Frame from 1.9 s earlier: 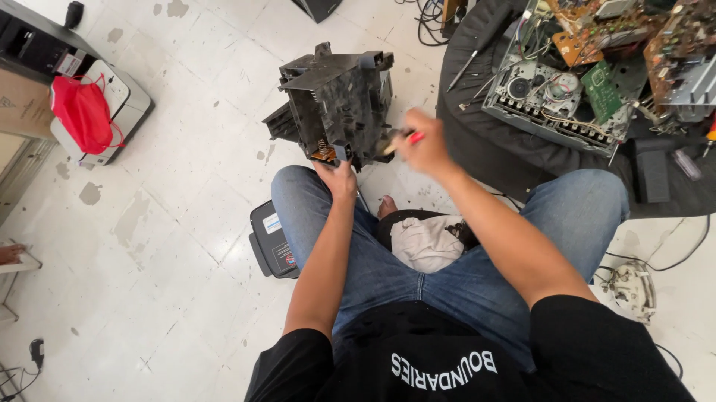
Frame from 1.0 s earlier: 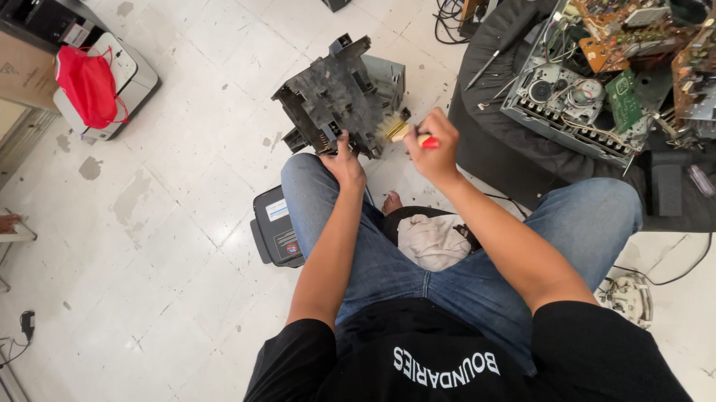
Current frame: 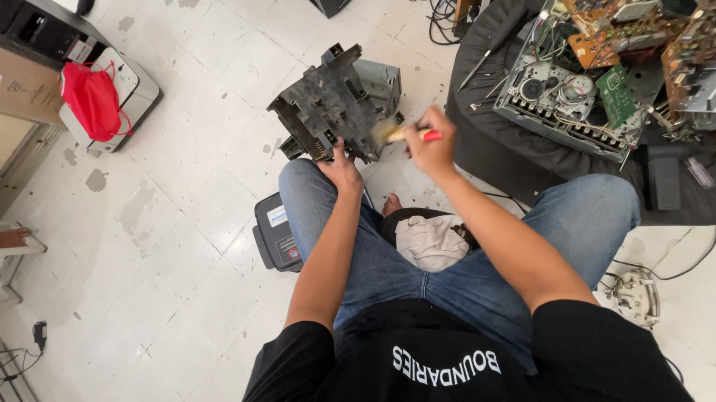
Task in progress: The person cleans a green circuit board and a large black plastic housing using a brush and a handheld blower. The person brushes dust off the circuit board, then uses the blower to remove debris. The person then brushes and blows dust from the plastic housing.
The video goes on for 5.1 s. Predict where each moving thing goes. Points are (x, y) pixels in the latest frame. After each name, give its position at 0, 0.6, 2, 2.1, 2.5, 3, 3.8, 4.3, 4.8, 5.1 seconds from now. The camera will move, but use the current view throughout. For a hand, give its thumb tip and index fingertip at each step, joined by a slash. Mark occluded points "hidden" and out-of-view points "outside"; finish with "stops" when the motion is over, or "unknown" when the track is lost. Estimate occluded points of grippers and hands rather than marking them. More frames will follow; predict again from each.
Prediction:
black plastic housing: (329, 106) (342, 103) (359, 111) (358, 110) (365, 112) (357, 118) (362, 85) (370, 78) (371, 84) (362, 93)
red-tipped paintbrush: (405, 133) (417, 119) (421, 99) (419, 99) (450, 82) (475, 106) (682, 159) outside (568, 163) (524, 158)
dark handheld blower: (665, 173) (665, 173) (665, 173) (665, 173) (665, 173) (665, 173) (665, 173) (693, 147) (577, 106) (503, 122)
left hand: (342, 136)/(327, 142) (352, 134)/(334, 136) (323, 155)/(354, 146) (319, 157)/(348, 147) (307, 160)/(325, 149) (308, 152)/(315, 143) (329, 116)/(340, 115) (343, 113)/(353, 117) (344, 104)/(358, 111) (332, 118)/(347, 124)
right hand: (412, 124)/(416, 130) (417, 96)/(416, 101) (408, 108)/(408, 105) (405, 111)/(407, 107) (456, 91)/(449, 88) (473, 86)/(473, 86) (636, 172)/(685, 167) (672, 153)/outside (604, 119)/(574, 102) (530, 133)/(506, 111)

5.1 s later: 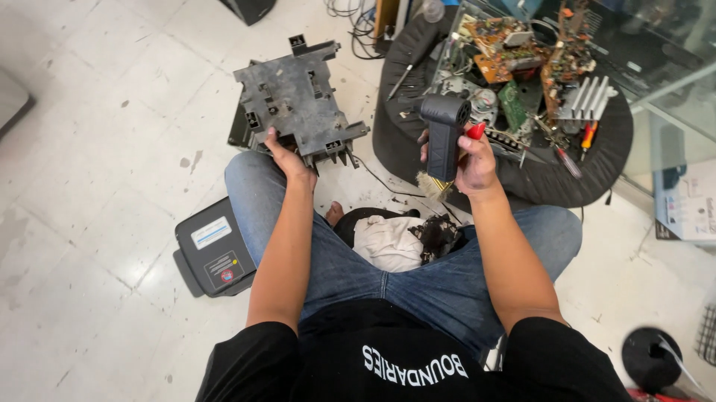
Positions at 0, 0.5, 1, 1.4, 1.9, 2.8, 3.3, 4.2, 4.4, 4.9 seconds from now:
black plastic housing: (298, 103) (280, 124) (291, 123) (293, 124) (287, 124) (301, 126) (312, 130) (311, 134) stops
red-tipped paintbrush: (456, 163) (408, 160) (385, 165) (390, 156) (394, 149) (381, 145) (378, 146) (382, 160) (385, 140) (384, 140)
dark handheld blower: (444, 131) (366, 157) (340, 160) (354, 153) (357, 155) (342, 146) (342, 139) (339, 139) (344, 129) (346, 133)
left hand: (268, 128)/(283, 134) (257, 147)/(260, 148) (270, 145)/(262, 148) (279, 147)/(255, 145) (275, 145)/(252, 143) (289, 149)/(269, 146) (298, 152)/(280, 148) (308, 152)/(281, 143) stops
right hand: (460, 140)/(438, 121) (390, 153)/(371, 138) (353, 171)/(348, 154) (369, 163)/(388, 165) (373, 159)/(398, 163) (342, 149)/(363, 160) (339, 143)/(356, 151) (341, 130)/(366, 143) (350, 132)/(361, 143) (344, 139)/(359, 150)

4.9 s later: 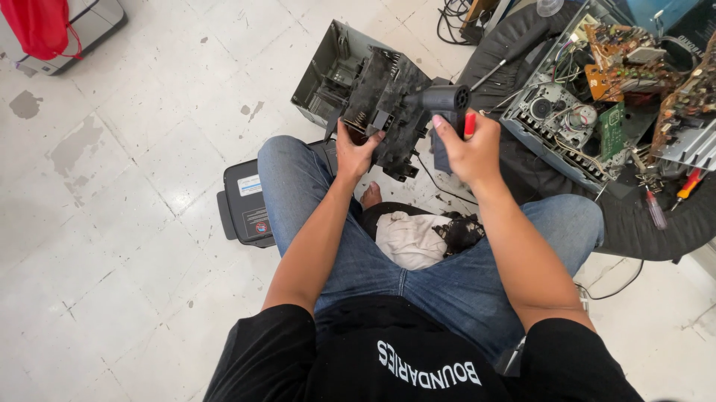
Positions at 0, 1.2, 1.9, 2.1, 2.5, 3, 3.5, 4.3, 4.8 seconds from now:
black plastic housing: (383, 109) (386, 108) (384, 108) (383, 108) (373, 91) (377, 96) (362, 98) (371, 89) (366, 90)
red-tipped paintbrush: (469, 133) (496, 126) (487, 124) (489, 129) (471, 142) (467, 137) (461, 146) (470, 140) (463, 139)
dark handheld blower: (446, 117) (480, 106) (469, 102) (469, 108) (442, 128) (447, 116) (433, 134) (447, 129) (440, 128)
left hand: (380, 130)/(355, 114) (366, 127)/(344, 109) (364, 127)/(346, 115) (371, 127)/(346, 112) (393, 144)/(359, 119) (396, 149)/(367, 118) (391, 139)/(357, 122) (395, 149)/(374, 112) (390, 145)/(361, 111)
right hand: (426, 122)/(439, 137) (474, 109)/(485, 126) (456, 109)/(466, 110) (454, 112)/(466, 120) (437, 139)/(441, 138) (432, 122)/(445, 125) (421, 143)/(427, 144) (434, 132)/(457, 148) (430, 141)/(455, 150)

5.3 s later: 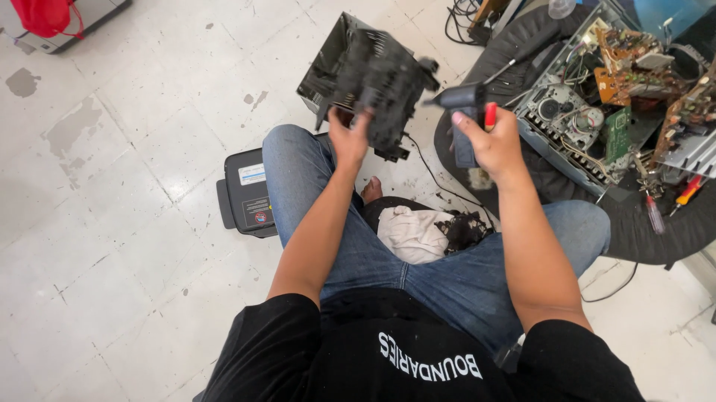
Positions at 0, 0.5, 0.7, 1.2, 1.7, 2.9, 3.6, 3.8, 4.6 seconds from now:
black plastic housing: (380, 92) (336, 70) (333, 69) (347, 66) (361, 79) (358, 75) (360, 79) stops
red-tipped paintbrush: (487, 136) (478, 145) (441, 156) (476, 144) (472, 132) (466, 147) (462, 140) (463, 130) (467, 119)
dark handheld blower: (464, 116) (452, 130) (420, 143) (449, 127) (452, 122) (451, 109) (451, 103) stops
left hand: (372, 109)/(344, 102) (288, 107)/(313, 104) (293, 108)/(319, 106) (296, 106)/(323, 96) (295, 108)/(326, 108) (306, 105)/(340, 97) (304, 106)/(336, 94) (303, 105)/(334, 94) (304, 109)/(337, 101)
right hand: (439, 115)/(455, 133) (428, 139)/(439, 139) (407, 156)/(423, 149) (437, 138)/(445, 133) (433, 126)/(443, 128) (464, 106)/(446, 115) (441, 109)/(443, 100) (431, 113)/(436, 108) (431, 108)/(446, 118)

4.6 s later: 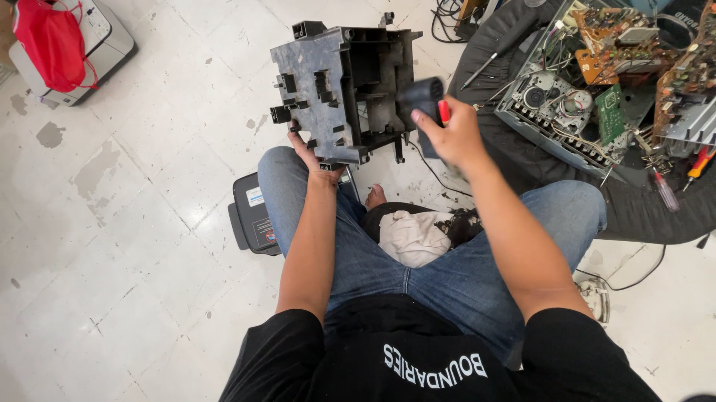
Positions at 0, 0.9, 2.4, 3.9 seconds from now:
red-tipped paintbrush: (446, 121) (465, 128) (453, 112) (455, 80)
dark handheld blower: (423, 109) (440, 110) (440, 83) (438, 62)
right hand: (409, 115)/(426, 122) (429, 116)/(445, 125) (418, 93)/(426, 93) (430, 61)/(434, 70)

